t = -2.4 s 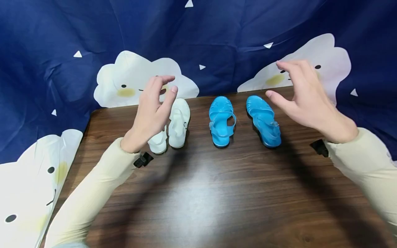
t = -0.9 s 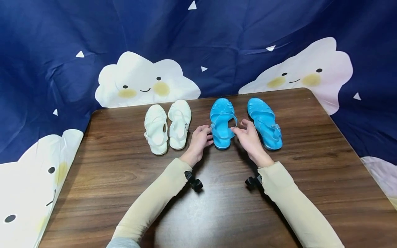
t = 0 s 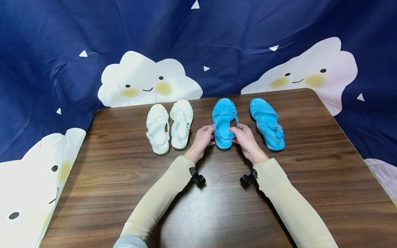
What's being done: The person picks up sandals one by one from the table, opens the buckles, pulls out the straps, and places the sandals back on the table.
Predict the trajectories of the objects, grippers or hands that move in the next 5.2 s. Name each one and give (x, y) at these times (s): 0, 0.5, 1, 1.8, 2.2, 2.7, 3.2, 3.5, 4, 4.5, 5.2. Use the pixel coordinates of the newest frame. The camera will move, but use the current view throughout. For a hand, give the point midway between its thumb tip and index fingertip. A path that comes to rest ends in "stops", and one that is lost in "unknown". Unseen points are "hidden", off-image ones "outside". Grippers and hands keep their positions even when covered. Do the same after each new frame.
blue jelly sandal: (225, 123) (225, 124) (224, 123) (225, 127) (223, 131) (222, 137) (221, 142) (220, 145) (220, 149) (219, 153) (218, 156)
left hand: (219, 127) (220, 127) (220, 128) (220, 130) (218, 134) (218, 142) (215, 149) (214, 153) (214, 158) (213, 161) (214, 167)
right hand: (238, 126) (237, 126) (238, 126) (238, 127) (236, 128) (233, 133) (232, 139) (231, 142) (231, 145) (230, 148) (230, 152)

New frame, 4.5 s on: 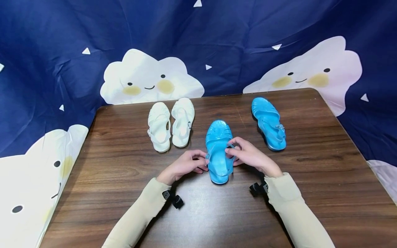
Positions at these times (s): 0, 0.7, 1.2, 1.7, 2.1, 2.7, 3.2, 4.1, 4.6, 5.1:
left hand: (214, 160) (214, 165) (214, 166) (213, 166) (214, 167) (215, 169) stops
right hand: (231, 147) (230, 151) (230, 151) (229, 143) (221, 145) (214, 165) stops

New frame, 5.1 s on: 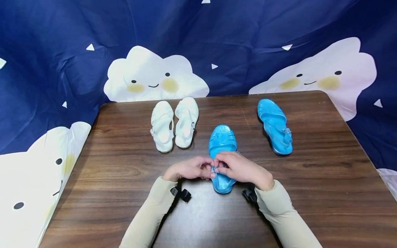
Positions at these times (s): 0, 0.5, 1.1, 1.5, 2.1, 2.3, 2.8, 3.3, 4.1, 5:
right hand: (221, 169) (220, 168) (220, 167) (221, 167) (222, 167) (219, 167) (219, 168) (219, 167) (218, 165) (218, 160)

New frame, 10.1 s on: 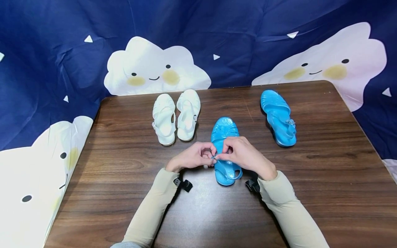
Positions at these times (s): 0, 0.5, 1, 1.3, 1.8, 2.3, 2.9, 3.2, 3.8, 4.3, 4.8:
right hand: (225, 157) (221, 158) (222, 158) (222, 158) (227, 158) (226, 159) (232, 151) (231, 151) (226, 156) stops

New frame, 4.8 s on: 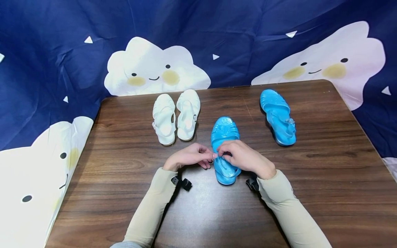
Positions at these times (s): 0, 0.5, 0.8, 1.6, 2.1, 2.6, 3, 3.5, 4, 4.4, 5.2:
blue jelly sandal: (226, 150) (226, 151) (226, 150) (226, 150) (226, 150) (226, 150) (227, 147) (229, 141) (229, 135) stops
left hand: (219, 158) (219, 159) (219, 159) (219, 150) (220, 149) (220, 149) (221, 146) (222, 143) stops
right hand: (224, 157) (223, 156) (231, 146) (239, 145) (237, 145) (237, 144) (238, 141) (240, 136) (241, 132) (240, 134) (239, 140)

